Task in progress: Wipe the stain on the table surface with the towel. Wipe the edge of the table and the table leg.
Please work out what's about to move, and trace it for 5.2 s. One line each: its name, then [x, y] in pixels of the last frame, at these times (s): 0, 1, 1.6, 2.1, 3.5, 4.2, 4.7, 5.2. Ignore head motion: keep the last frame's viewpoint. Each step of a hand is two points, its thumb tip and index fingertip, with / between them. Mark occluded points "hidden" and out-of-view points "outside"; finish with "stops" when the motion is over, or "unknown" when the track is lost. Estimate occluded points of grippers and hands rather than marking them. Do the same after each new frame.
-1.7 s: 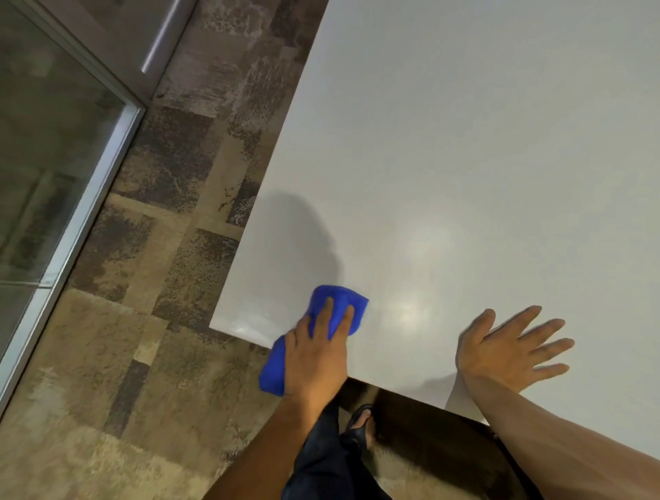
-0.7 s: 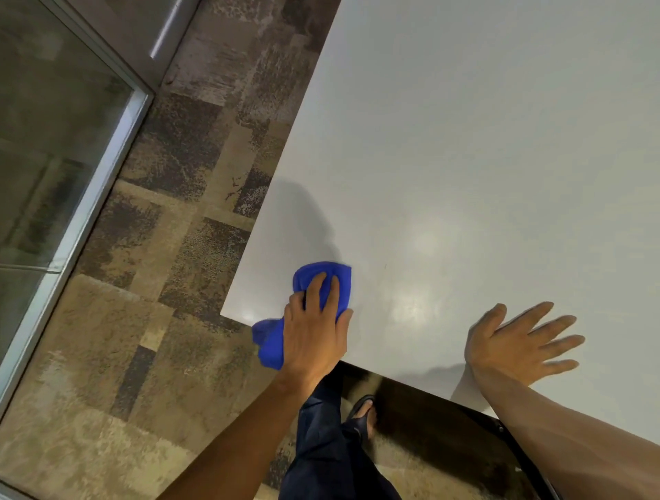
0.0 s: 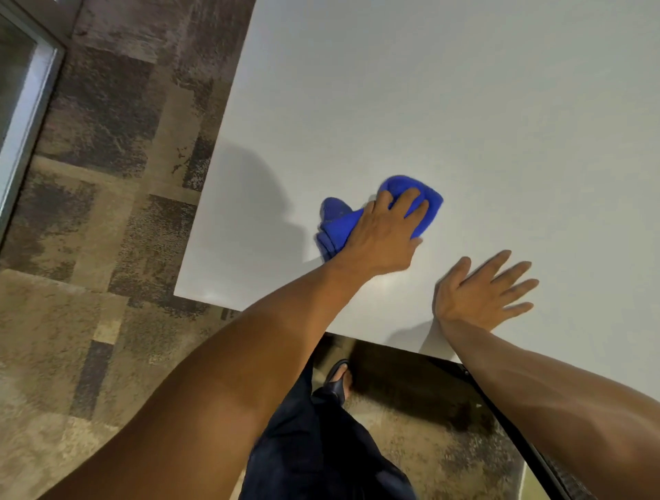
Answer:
blue microfiber towel: [379, 216] [252, 436] [173, 490] [146, 447] [221, 308] [316, 364] [241, 389] [205, 338]
left hand: [415, 239]/[417, 203] [269, 429]/[274, 384] [131, 472]/[127, 439] [116, 431]/[104, 395] [233, 315]/[186, 296] [311, 376]/[318, 334] [223, 377]/[236, 359] [187, 339]/[197, 304]
right hand: [473, 260]/[506, 260] [429, 309]/[442, 296] [370, 359]/[389, 323] [347, 348]/[385, 305] [350, 339]/[379, 286] [351, 344]/[378, 287] unknown

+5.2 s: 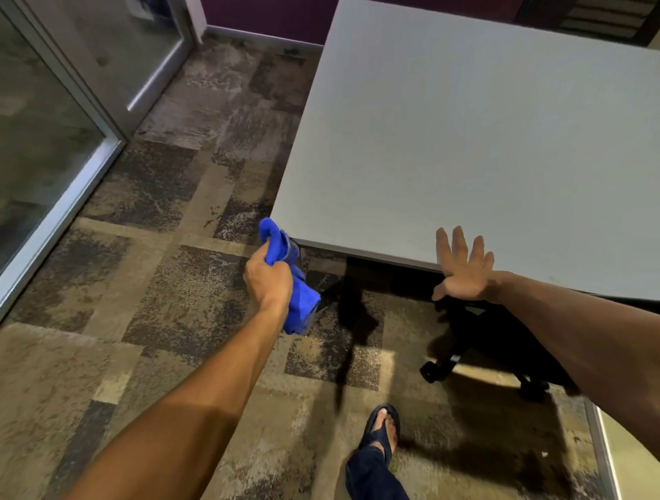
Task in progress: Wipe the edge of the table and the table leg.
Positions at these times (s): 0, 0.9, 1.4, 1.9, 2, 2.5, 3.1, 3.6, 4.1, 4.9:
blue microfiber towel: [289, 276] [380, 289] [387, 300] [313, 270] [295, 262] [169, 209] outside outside outside outside
left hand: [274, 274]/[284, 243] [385, 290]/[387, 277] [370, 291]/[398, 281] [311, 250]/[289, 239] [291, 242]/[276, 232] [116, 169]/[144, 165] outside outside outside outside
right hand: [429, 297]/[439, 232] [436, 295]/[440, 234] [442, 292]/[441, 235] [442, 293]/[440, 236] [453, 293]/[441, 237] [347, 216]/[341, 209] outside/[153, 204] outside/[45, 73] outside outside

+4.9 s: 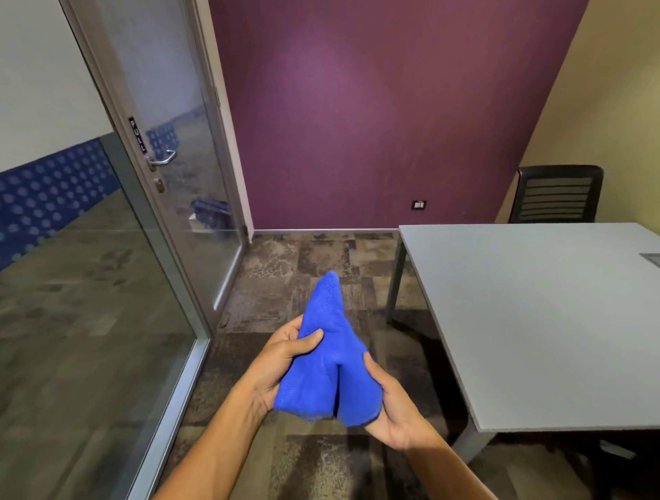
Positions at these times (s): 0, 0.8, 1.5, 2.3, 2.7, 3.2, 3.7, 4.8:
blue microfiber towel: [329, 359] [400, 317] [422, 341] [366, 419] [386, 421] [382, 377] [407, 351] [466, 390]
left hand: [327, 336]/[336, 321] [375, 278]/[381, 279] [365, 325]/[368, 320] [370, 394]/[379, 389] [395, 423]/[386, 395] [391, 371]/[378, 368] [394, 364]/[394, 357] [448, 415]/[457, 403]
right hand: [359, 355]/[336, 354] [436, 332]/[424, 309] [490, 352]/[480, 346] [385, 440]/[378, 392] [396, 409]/[394, 407] [462, 389]/[471, 371] [484, 405]/[483, 378] [487, 405]/[484, 386]

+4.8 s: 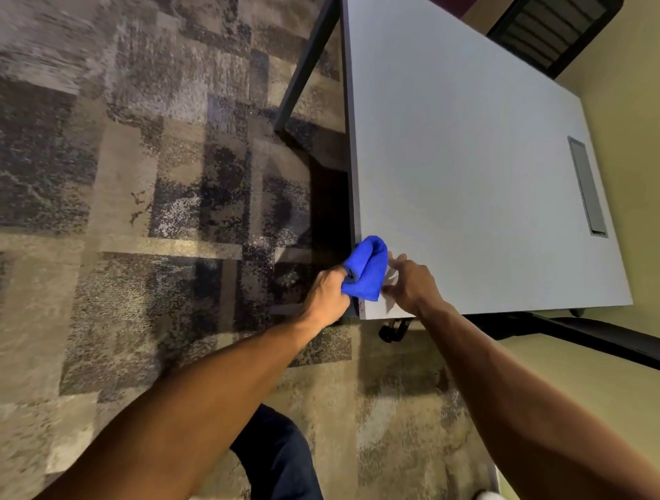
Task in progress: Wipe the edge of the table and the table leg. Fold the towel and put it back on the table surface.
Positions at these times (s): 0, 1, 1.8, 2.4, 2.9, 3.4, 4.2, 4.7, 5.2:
blue microfiber towel: [365, 268] [306, 317] [330, 242] [336, 283] [337, 338] [339, 358] [319, 409] [414, 441] [536, 412]
left hand: [332, 296]/[347, 280] [282, 308]/[301, 307] [327, 244]/[319, 223] [343, 290]/[344, 273] [342, 352]/[345, 352] [324, 354]/[336, 341] [293, 363]/[309, 344] [432, 411]/[436, 396] [510, 378]/[516, 383]
right hand: [382, 287]/[385, 262] [382, 291]/[390, 261] [383, 288]/[389, 255] [382, 287]/[391, 257] [382, 287]/[389, 257] [404, 325]/[405, 294] [386, 435]/[355, 380] [418, 430]/[466, 373] [576, 417]/[577, 391]

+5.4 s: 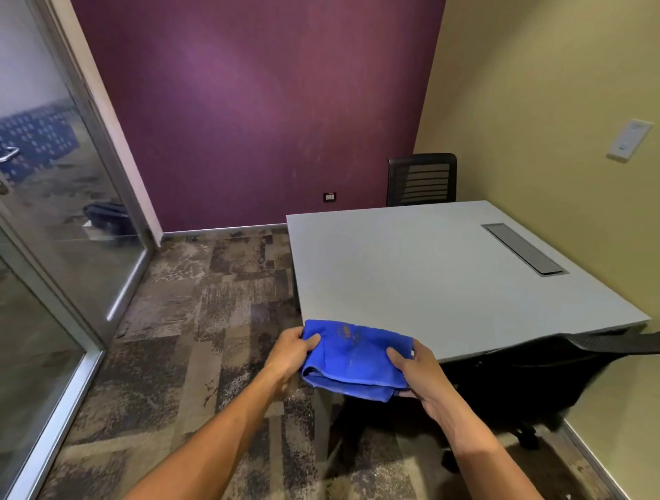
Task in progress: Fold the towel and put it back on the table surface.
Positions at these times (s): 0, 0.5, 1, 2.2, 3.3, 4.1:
blue microfiber towel: [357, 359] [376, 324] [374, 273] [391, 231] [332, 213] [319, 218]
left hand: [316, 336]/[324, 342] [346, 302]/[347, 310] [346, 261]/[347, 266] [377, 233]/[363, 224] [316, 219]/[315, 211] [308, 224]/[302, 218]
right hand: [389, 348]/[388, 339] [406, 318]/[403, 313] [403, 274]/[401, 274] [410, 227]/[408, 221] [349, 215]/[346, 209] [334, 218]/[334, 212]

